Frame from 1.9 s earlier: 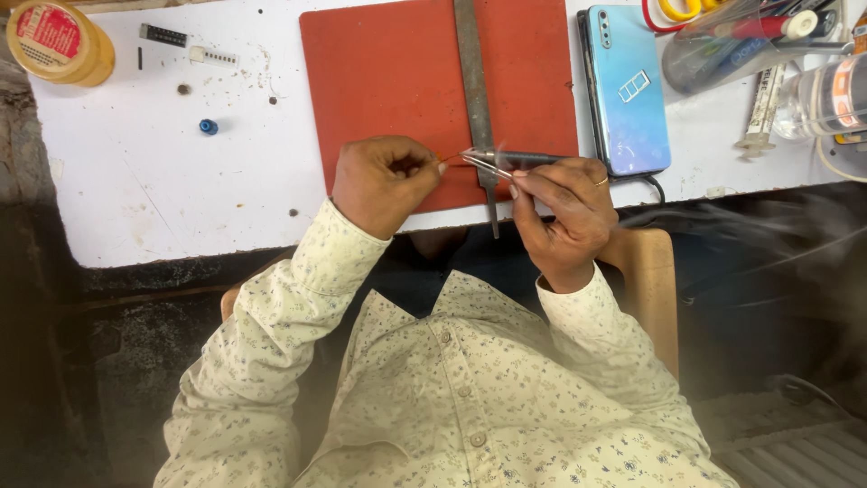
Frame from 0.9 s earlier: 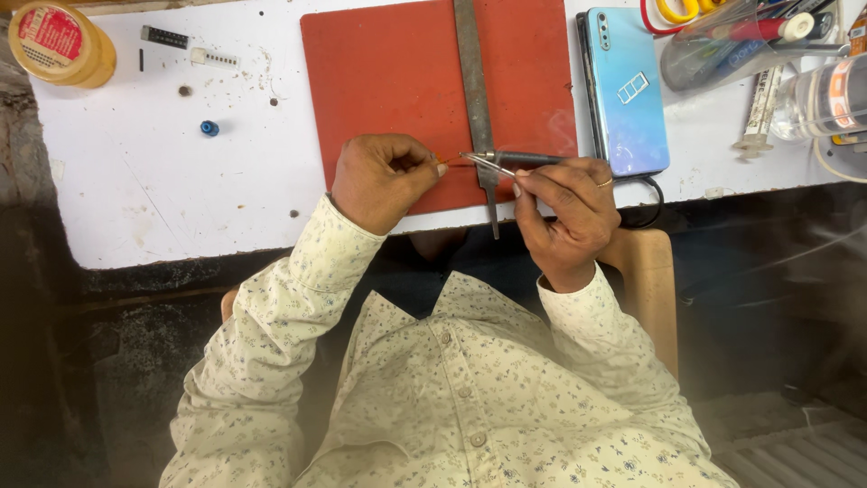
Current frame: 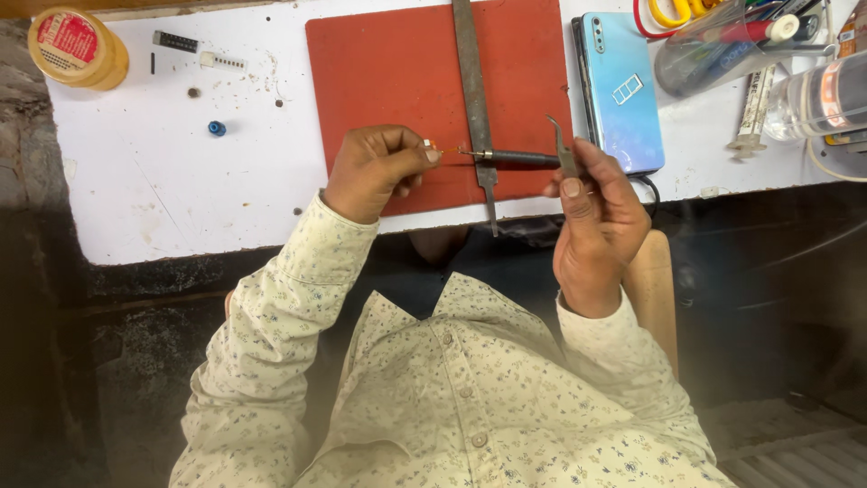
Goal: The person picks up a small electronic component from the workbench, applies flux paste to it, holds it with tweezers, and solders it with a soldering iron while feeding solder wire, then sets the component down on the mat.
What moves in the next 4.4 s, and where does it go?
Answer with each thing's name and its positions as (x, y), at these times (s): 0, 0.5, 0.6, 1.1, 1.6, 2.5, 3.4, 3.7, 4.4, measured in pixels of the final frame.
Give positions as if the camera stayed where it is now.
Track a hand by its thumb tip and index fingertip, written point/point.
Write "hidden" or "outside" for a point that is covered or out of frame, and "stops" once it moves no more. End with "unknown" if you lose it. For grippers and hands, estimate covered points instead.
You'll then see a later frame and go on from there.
curved metal tweezers: (569, 165) (524, 180) (514, 182) (508, 180) (516, 173) (619, 194) (615, 202) (612, 204) (565, 194)
small orange flex cable component: (429, 146) (472, 180) (470, 191) (465, 199) (471, 212) (443, 158) (441, 154) hidden hidden
left hand: (432, 151)/(424, 166) (457, 195)/(454, 181) (459, 200)/(457, 182) (457, 213)/(458, 195) (462, 204)/(465, 210) (435, 149)/(431, 159) (434, 146)/(427, 156) unknown
right hand: (564, 181)/(578, 147) (503, 209)/(484, 187) (485, 211)/(475, 197) (473, 203)/(472, 203) (481, 197)/(480, 200) (575, 207)/(572, 206) (570, 213)/(571, 208) (571, 214)/(568, 209) (558, 205)/(561, 181)

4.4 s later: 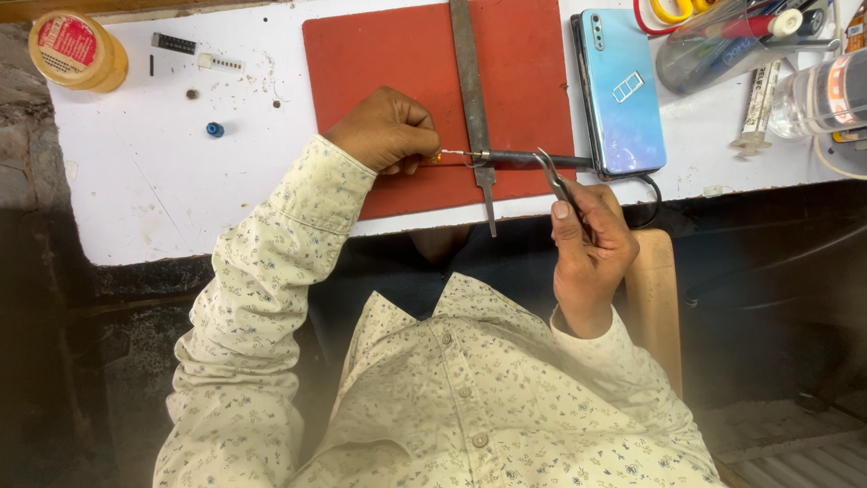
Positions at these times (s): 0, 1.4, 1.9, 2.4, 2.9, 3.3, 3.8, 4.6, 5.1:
curved metal tweezers: (564, 194) (512, 163) (513, 162) (510, 164) (521, 162) (514, 161) stops
right hand: (557, 205)/(560, 181) (513, 167)/(513, 151) (512, 166)/(512, 152) (511, 170)/(512, 153) (520, 169)/(523, 150) (513, 166)/(515, 150) stops

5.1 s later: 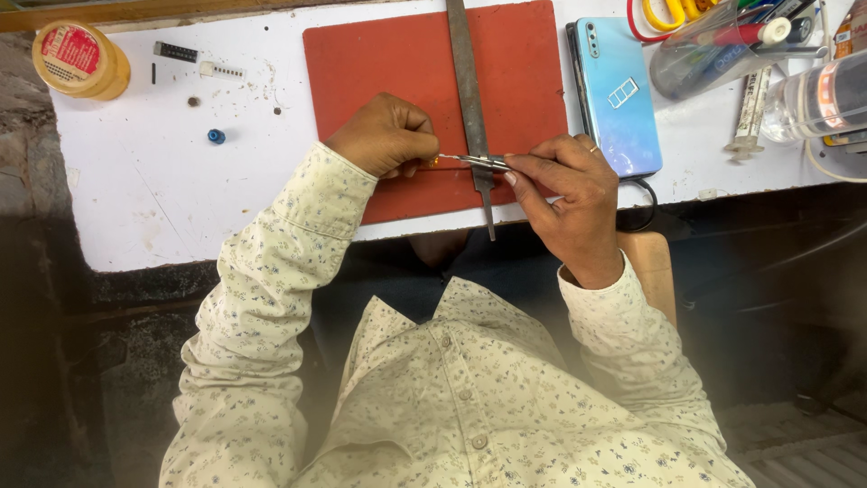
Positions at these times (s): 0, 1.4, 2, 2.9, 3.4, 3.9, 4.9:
curved metal tweezers: (508, 167) (506, 168) (509, 168) (507, 169) (530, 168) (540, 180) (516, 178)
left hand: (428, 151)/(423, 161) (429, 152)/(421, 161) (430, 152)/(423, 162) (429, 153)/(421, 162) (425, 143)/(418, 155) (424, 169)/(419, 168) (440, 177)/(437, 179)
right hand: (508, 173)/(508, 158) (508, 173)/(507, 160) (508, 175)/(508, 160) (506, 175)/(506, 160) (529, 175)/(534, 154) (538, 187)/(549, 166) (517, 181)/(519, 168)

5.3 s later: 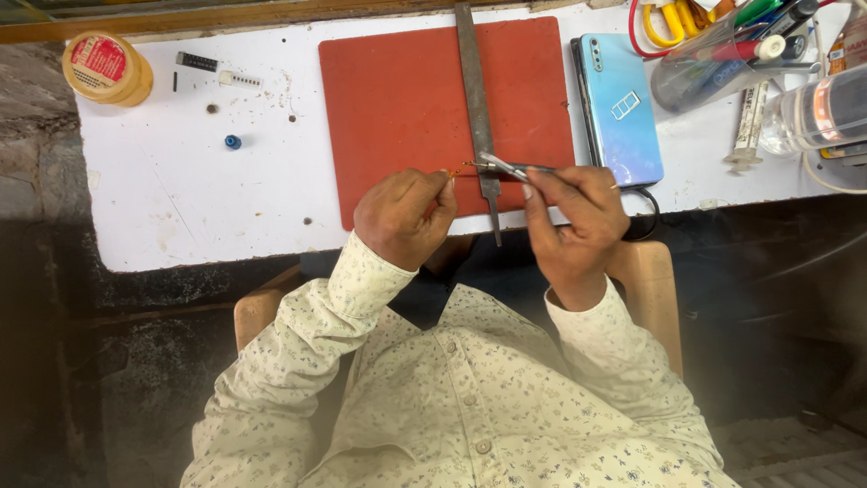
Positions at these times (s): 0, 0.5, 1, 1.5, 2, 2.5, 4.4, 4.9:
curved metal tweezers: (528, 180) (548, 183) (537, 187) (487, 232) (441, 218) (437, 214) (706, 130) (706, 130)
small orange flex cable component: (454, 171) (447, 167) (404, 163) (403, 179) (405, 178) (404, 177) (393, 169) (389, 171)
left hand: (446, 181)/(443, 181) (440, 176)/(436, 175) (394, 176)/(390, 165) (396, 192)/(393, 178) (394, 204)/(401, 177) (395, 206)/(401, 177) (384, 191)/(382, 178) (429, 260)/(401, 227)
right hand: (528, 184)/(532, 169) (543, 186)/(554, 168) (539, 197)/(553, 178) (487, 234)/(494, 217) (445, 222)/(447, 208) (447, 223)/(447, 208) unknown

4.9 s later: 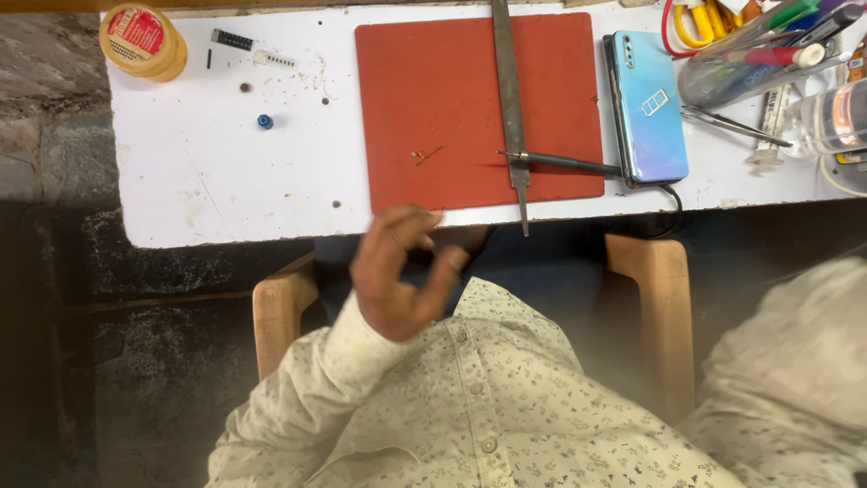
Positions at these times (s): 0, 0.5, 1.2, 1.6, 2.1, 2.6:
white and purple toothbrush: hidden (456, 257) (464, 199) (466, 200) (622, 103) (614, 60)
left hand: (461, 245)/(438, 210) (466, 274)/(475, 279) (411, 193)/(425, 153) (412, 193)/(425, 152) (429, 173)/(423, 169) (428, 168)/(421, 169)
right hand: (740, 169)/(793, 129) (475, 315)/(470, 262) (488, 269)/(478, 209) (487, 269)/(473, 207) (634, 148)/(632, 105) (630, 80)/(634, 56)

